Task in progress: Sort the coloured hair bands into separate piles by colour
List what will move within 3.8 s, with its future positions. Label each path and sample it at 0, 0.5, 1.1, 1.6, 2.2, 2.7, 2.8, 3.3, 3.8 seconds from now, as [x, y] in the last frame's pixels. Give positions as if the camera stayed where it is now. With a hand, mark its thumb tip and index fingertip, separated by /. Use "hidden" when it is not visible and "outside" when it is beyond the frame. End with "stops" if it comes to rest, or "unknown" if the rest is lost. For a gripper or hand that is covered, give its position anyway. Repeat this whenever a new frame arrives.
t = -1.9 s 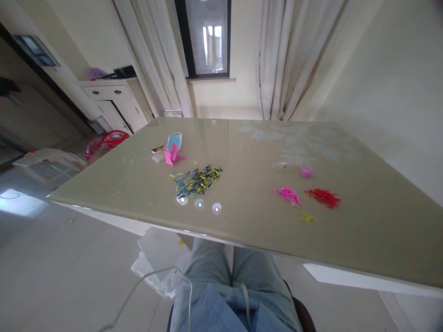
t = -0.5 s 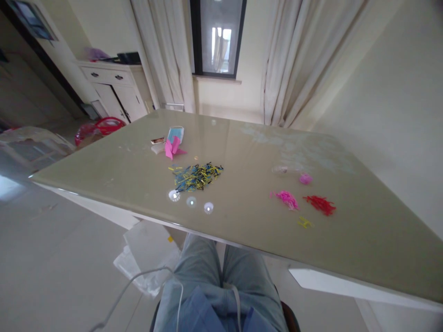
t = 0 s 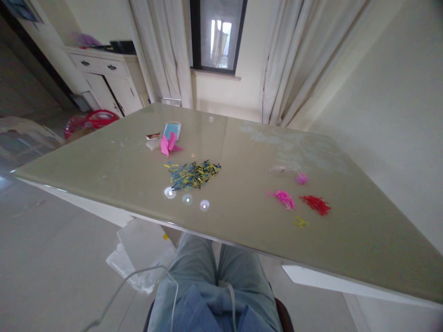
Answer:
yellow hair band: hidden hidden hidden hidden [204, 180] [216, 171] [228, 174] [305, 211] [297, 204]

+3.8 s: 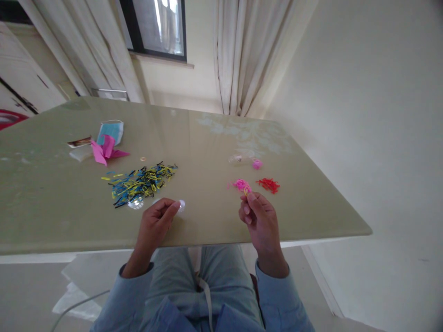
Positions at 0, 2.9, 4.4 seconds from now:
yellow hair band: hidden [155, 182] [257, 192]
left hand: [179, 204]/[178, 211] [150, 184]/[154, 188] [252, 196]/[254, 194]

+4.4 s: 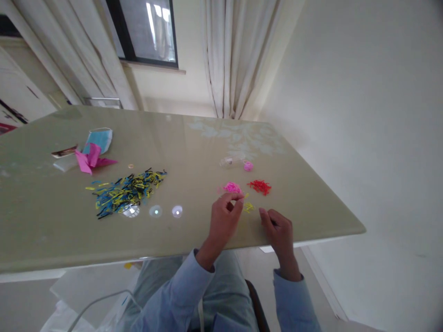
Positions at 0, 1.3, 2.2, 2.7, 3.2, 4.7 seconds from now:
yellow hair band: hidden hidden hidden [163, 178] [154, 180] [255, 207]
left hand: [241, 199]/[244, 197] [182, 210]/[188, 209] [181, 210]/[188, 210] [180, 210]/[188, 210] stops
right hand: [262, 210]/[269, 227] [239, 207]/[247, 225] [160, 183]/[163, 183] [164, 180]/[165, 182] [152, 181]/[156, 180] [258, 207]/[260, 207]

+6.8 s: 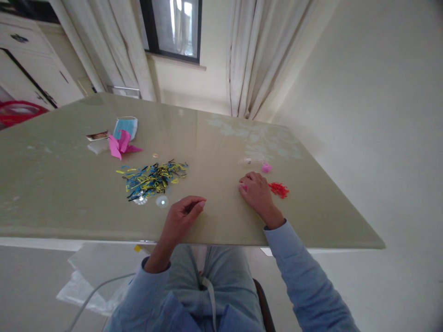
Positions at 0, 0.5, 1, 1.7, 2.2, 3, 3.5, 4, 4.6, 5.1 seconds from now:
yellow hair band: hidden hidden hidden hidden [170, 181] [186, 176] [216, 188] [265, 203] [267, 204] hidden
left hand: [204, 203]/[206, 203] [204, 203]/[206, 203] [199, 200]/[201, 200] [172, 185]/[173, 182] [169, 180]/[170, 183] [188, 178]/[187, 181] [219, 192]/[218, 194] [260, 203]/[264, 203] [262, 201]/[265, 206] [210, 199]/[209, 203]
right hand: [242, 185]/[240, 184] [248, 184]/[244, 179] [224, 214]/[221, 214] [227, 214]/[225, 215] [228, 213]/[225, 216] [227, 214]/[225, 216] [227, 214]/[224, 216] [229, 217]/[224, 202] [227, 219]/[220, 217] [225, 215]/[221, 216]

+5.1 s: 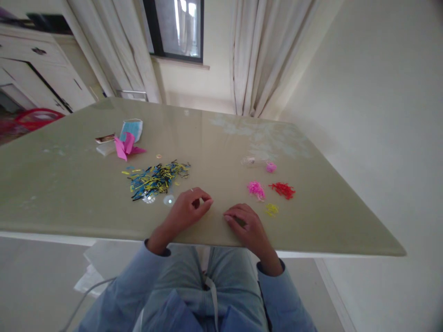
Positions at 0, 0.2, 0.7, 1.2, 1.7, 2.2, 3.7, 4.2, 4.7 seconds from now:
yellow hair band: hidden hidden hidden [186, 172] [184, 171] [178, 176] [231, 198] [267, 201] [273, 209]
left hand: [211, 200]/[210, 203] [199, 203]/[199, 207] [199, 206]/[200, 209] [199, 205]/[200, 210] [194, 200]/[196, 205] [178, 188]/[172, 180] [185, 194]/[185, 191] stops
right hand: [226, 216]/[223, 217] [225, 213]/[222, 215] [195, 179]/[192, 178] [188, 174]/[188, 177] [185, 171]/[184, 173] [179, 175]/[179, 178] [232, 199]/[232, 205] [269, 204]/[268, 205] [276, 209]/[274, 210]

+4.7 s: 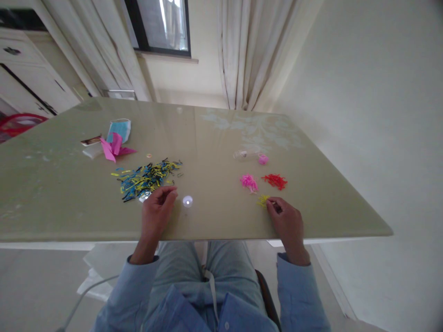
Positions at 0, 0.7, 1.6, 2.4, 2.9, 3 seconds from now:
yellow hair band: hidden hidden [161, 182] [154, 178] [202, 191] [206, 191]
left hand: [176, 192]/[176, 189] [175, 192]/[176, 190] [163, 186]/[166, 181] [158, 180]/[159, 187] [202, 193]/[203, 194] [205, 193]/[206, 195]
right hand: [269, 200]/[267, 201] [265, 198]/[273, 191] [271, 208]/[271, 220] stops

